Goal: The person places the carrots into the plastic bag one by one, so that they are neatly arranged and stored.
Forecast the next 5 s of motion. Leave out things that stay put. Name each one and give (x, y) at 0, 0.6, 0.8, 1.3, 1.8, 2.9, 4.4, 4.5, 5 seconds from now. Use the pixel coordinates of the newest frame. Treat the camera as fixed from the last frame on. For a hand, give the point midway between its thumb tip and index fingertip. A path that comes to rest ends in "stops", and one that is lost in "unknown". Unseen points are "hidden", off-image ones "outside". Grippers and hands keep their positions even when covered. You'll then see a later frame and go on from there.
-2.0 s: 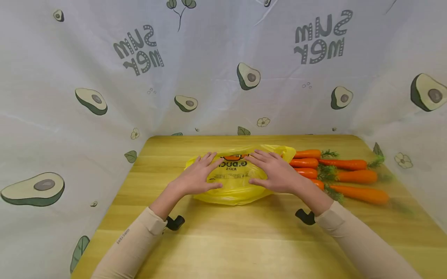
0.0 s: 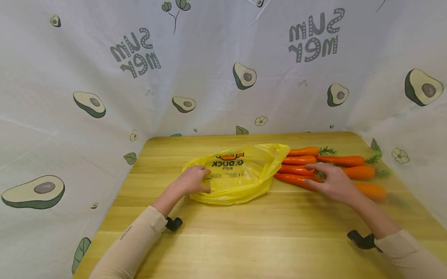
glossy red-orange carrot: (296, 180) (296, 180) (295, 179) (295, 180) (297, 183) (294, 181) (250, 169) (247, 170) (236, 166)
right hand: (313, 175) (314, 180) (314, 181) (315, 184) (315, 184) (318, 184) (265, 169) (260, 169) (249, 166)

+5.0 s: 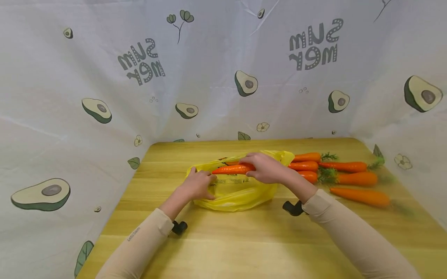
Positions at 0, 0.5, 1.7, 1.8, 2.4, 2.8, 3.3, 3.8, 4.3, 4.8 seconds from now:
right hand: (250, 171) (249, 168) (252, 168) (251, 167) (247, 165) (251, 166) (257, 171) (249, 168) (252, 157) (253, 164)

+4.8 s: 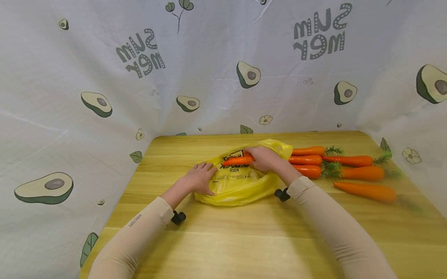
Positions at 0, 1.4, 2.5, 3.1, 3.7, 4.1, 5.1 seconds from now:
right hand: (255, 159) (251, 159) (278, 155) (306, 158) (331, 168) (339, 173) (343, 181)

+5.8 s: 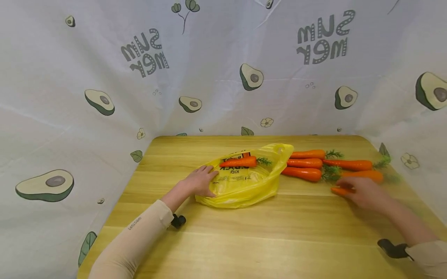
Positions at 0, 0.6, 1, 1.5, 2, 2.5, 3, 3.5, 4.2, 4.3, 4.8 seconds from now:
light orange carrot: (343, 191) (330, 191) (342, 194) (343, 196) (340, 196) (330, 193) (317, 186) (304, 178) (280, 168) (274, 166) (259, 162)
right hand: (345, 191) (331, 189) (345, 192) (352, 198) (350, 197) (340, 198) (329, 190) (315, 183) (291, 171) (288, 169) (272, 163)

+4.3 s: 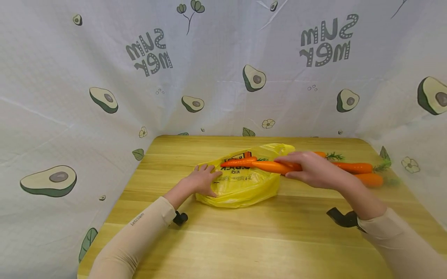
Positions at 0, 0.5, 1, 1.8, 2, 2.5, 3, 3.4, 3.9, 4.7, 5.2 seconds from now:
light orange carrot: (275, 167) (261, 162) (246, 161) (232, 161) (226, 157) (230, 162) (238, 165) (239, 172) (240, 172) (241, 169) (243, 169)
right hand: (289, 170) (273, 164) (257, 163) (243, 162) (236, 159) (241, 163) (251, 166) (253, 170) (253, 171) (255, 165) (259, 162)

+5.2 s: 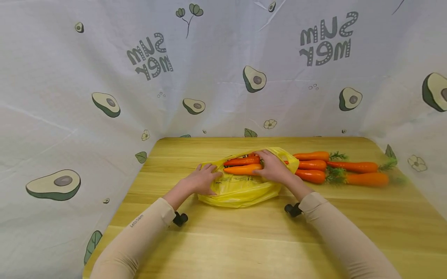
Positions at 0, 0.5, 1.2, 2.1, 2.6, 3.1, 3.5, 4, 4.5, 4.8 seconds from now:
right hand: (261, 163) (263, 162) (266, 167) (309, 164) (320, 170) (322, 176) (323, 177) stops

